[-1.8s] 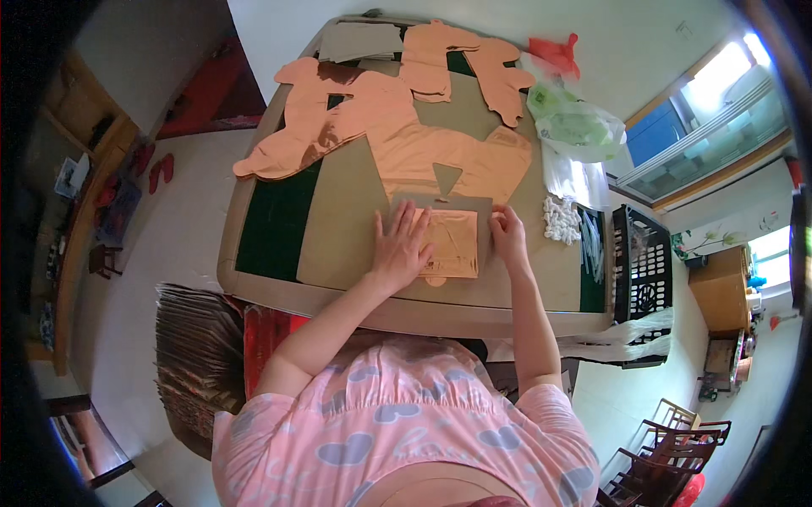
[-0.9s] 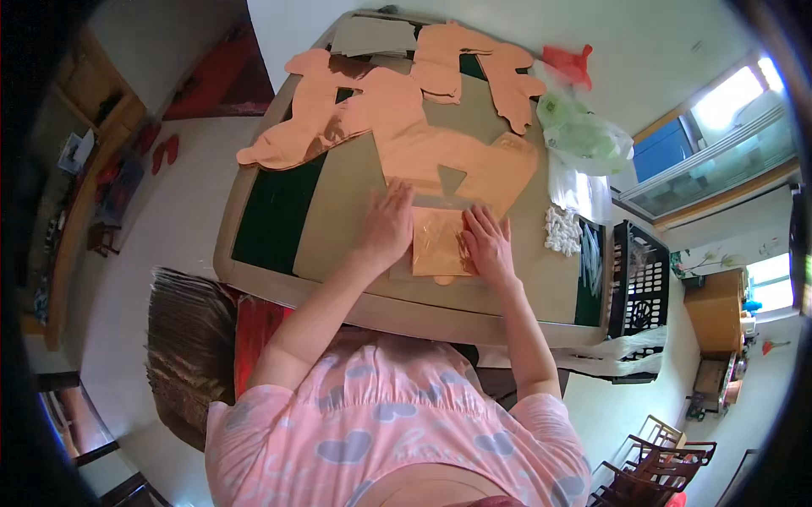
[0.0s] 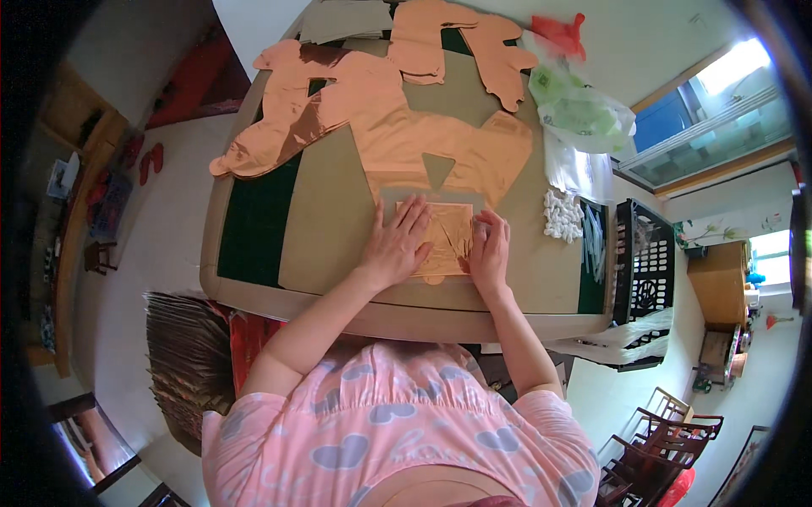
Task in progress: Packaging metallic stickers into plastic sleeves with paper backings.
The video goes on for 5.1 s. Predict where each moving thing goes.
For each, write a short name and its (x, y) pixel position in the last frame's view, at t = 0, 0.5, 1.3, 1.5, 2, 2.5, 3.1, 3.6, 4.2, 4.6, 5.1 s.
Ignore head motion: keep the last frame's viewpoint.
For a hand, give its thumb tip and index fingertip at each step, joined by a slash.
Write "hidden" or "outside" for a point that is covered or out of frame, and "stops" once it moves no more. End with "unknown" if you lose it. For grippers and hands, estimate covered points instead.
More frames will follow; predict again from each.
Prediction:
folded copper foil piece: (439, 238) (434, 239) (432, 238) (435, 237) (433, 236) (432, 232) (432, 231) (432, 231) (432, 225) (429, 221) (433, 227)
left hand: (428, 245)/(427, 206) (430, 246)/(426, 207) (435, 265)/(438, 225) (434, 269)/(435, 224) (428, 250)/(433, 217) (423, 241)/(427, 213) stops
right hand: (481, 229)/(481, 214) (449, 230)/(454, 203) (449, 229)/(453, 202) (475, 267)/(468, 251) (473, 294)/(455, 268) (458, 294)/(436, 281) (453, 288)/(434, 269) (452, 296)/(437, 282) (443, 264)/(431, 241) (427, 258)/(428, 242) (541, 234)/(545, 231)

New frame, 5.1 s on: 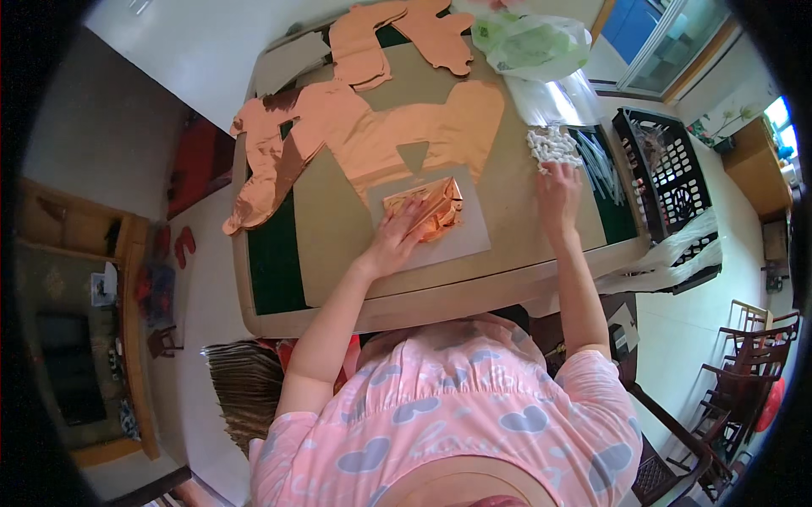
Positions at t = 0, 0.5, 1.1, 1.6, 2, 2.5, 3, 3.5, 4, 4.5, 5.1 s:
folded copper foil piece: (429, 209) (427, 207) (433, 214) (434, 218) (439, 219) (438, 219) (439, 219) (438, 219) (437, 221) (445, 215) (444, 217)
clear plastic sleeve with printed text: hidden hidden hidden hidden hidden hidden hidden hidden (541, 89) (548, 86) (403, 144)
left hand: (421, 229)/(421, 203) (422, 228)/(422, 202) (439, 251)/(429, 205) (441, 225)/(431, 190) (457, 244)/(443, 193) (458, 245)/(448, 196) (457, 244)/(448, 200) (452, 245)/(443, 199) (455, 246)/(446, 199) (458, 243)/(449, 200) (461, 240)/(450, 196)
right hand: (538, 177)/(541, 173) (446, 223)/(443, 215) (496, 215)/(485, 202) (446, 208)/(444, 182) (464, 212)/(459, 183) (490, 207)/(469, 185) (492, 245)/(461, 221) (527, 227)/(511, 214) (538, 107)/(545, 102) (555, 94)/(554, 92) (460, 149)/(453, 145)

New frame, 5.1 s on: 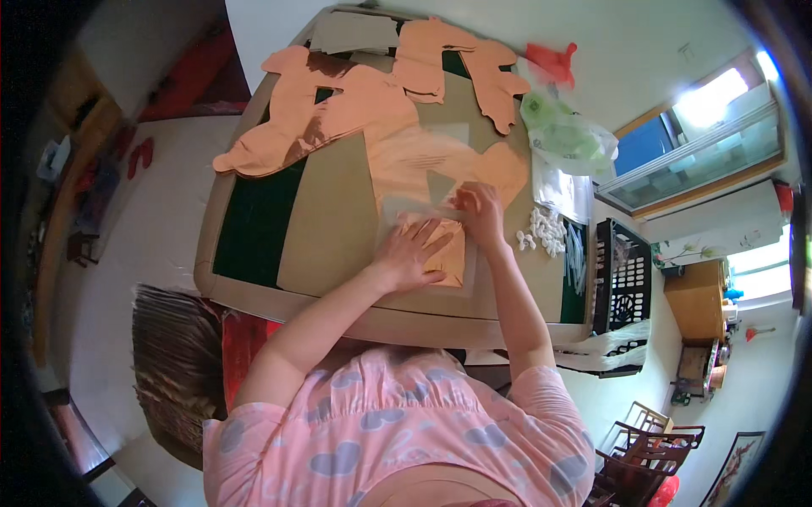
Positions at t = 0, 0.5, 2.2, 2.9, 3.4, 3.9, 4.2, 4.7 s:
clear plastic sleeve with printed text: (428, 169) (419, 177) (428, 189) (429, 187) (432, 191) stops
left hand: (442, 276)/(447, 233) (441, 275)/(444, 224) (423, 217)/(423, 210) (418, 215)/(416, 211) (418, 228)/(419, 222) (404, 218)/(403, 214) (387, 205)/(396, 189) (376, 227)/(391, 208)
right hand: (472, 196)/(467, 190) (464, 233)/(468, 232) (454, 246)/(482, 223) (456, 249)/(481, 222) (467, 248)/(494, 222) (475, 276)/(493, 244) stops

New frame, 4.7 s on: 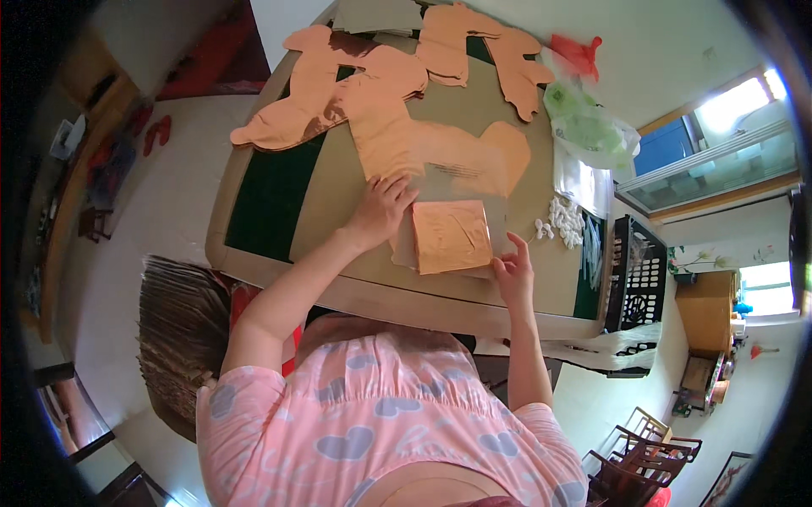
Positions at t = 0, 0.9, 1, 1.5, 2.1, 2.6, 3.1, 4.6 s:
folded copper foil piece: (452, 236) (455, 220) (458, 216) (455, 187) (447, 204) (450, 202) (454, 198) (452, 205)
grey cardboard backing card: (448, 233) (449, 221) (452, 214) (445, 183) (436, 203) stops
clear plastic sleeve with printed text: (459, 175) (456, 186) (457, 182) (454, 166) (444, 170) (446, 181) stops
left hand: (397, 205)/(413, 188) (402, 207)/(423, 197) (401, 204)/(424, 195) (432, 183)/(437, 170) (398, 204)/(398, 183) (391, 217)/(401, 204) (398, 222)/(411, 211) (408, 231)/(414, 217)
right hand: (495, 264)/(508, 234) (468, 277)/(456, 244) (468, 273)/(453, 243) (471, 241)/(456, 206) (454, 249)/(443, 224) (433, 240)/(434, 200) (441, 228)/(434, 198) (435, 198)/(427, 174)

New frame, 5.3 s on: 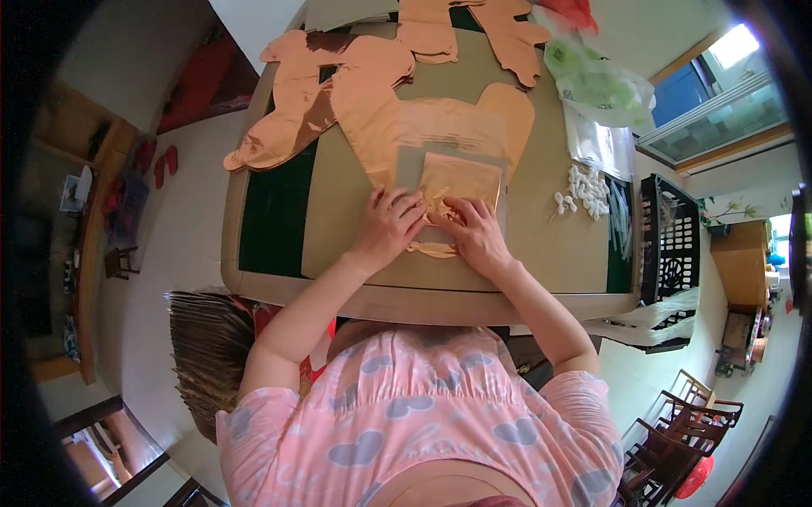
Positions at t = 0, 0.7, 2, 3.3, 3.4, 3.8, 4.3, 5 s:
folded copper foil piece: (458, 189) (460, 188) (447, 171) (456, 165) (457, 172) stops
grey cardboard backing card: (448, 189) (450, 188) (437, 169) (446, 168) (447, 175) stops
clear plastic sleeve with printed text: (450, 160) (451, 162) (440, 146) (449, 164) (450, 171) (448, 179) stops
left hand: (419, 224)/(422, 207) (421, 223)/(422, 208) (391, 190)/(382, 174) (450, 211)/(458, 211) (446, 236)/(453, 237) (450, 270)/(455, 241) stops
right hand: (457, 233)/(435, 215) (462, 247)/(447, 222) (478, 210)/(471, 198) (461, 220)/(464, 211) (458, 227)/(460, 218) (470, 238)/(469, 228) (469, 229)/(467, 213) (473, 242)/(471, 225)

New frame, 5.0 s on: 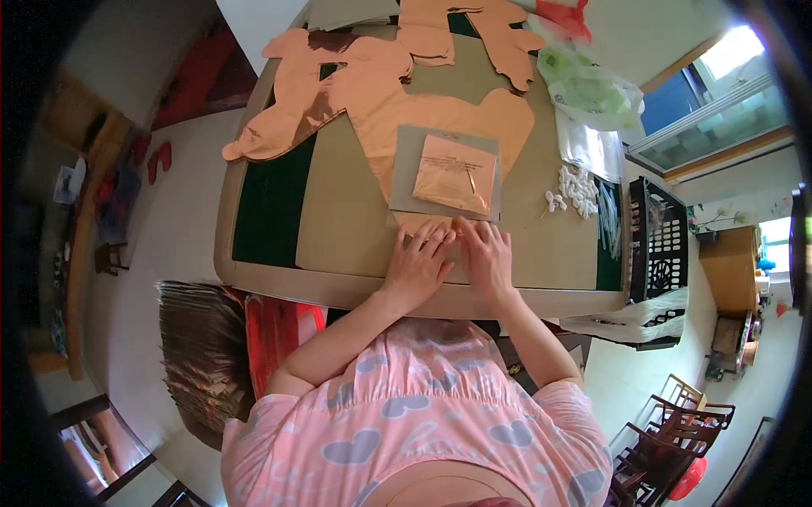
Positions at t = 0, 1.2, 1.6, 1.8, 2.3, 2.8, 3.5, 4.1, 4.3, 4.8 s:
folded copper foil piece: (454, 174) (458, 182) (450, 182) (455, 183) (454, 180) (452, 180) (453, 180) (451, 179) (449, 175) (445, 157)
grey cardboard backing card: (445, 174) (444, 175) (438, 175) (443, 175) (441, 174) (439, 172) (440, 173) (439, 172) (437, 169) (433, 153)
thin white plastic straw: hidden (603, 250) (581, 237) (505, 223) (486, 216) (502, 213) (517, 209) (539, 234) (543, 239) (504, 202)
left hand: (449, 265)/(450, 235) (434, 227)/(447, 211) (450, 208)/(457, 185) (448, 214)/(453, 188) (445, 218)/(451, 194) (467, 203)/(473, 180) (446, 212)/(453, 188) (440, 214)/(453, 194) (445, 207)/(452, 191) (440, 175)/(439, 168)
right hand: (466, 237)/(464, 220) (601, 245)/(605, 249) (576, 241)/(578, 241) (550, 242)/(553, 238) (512, 230)/(510, 213) (517, 229)/(520, 227) (520, 232)/(524, 219) (545, 258)/(547, 244) (553, 256)/(554, 249) (514, 214)/(513, 213)

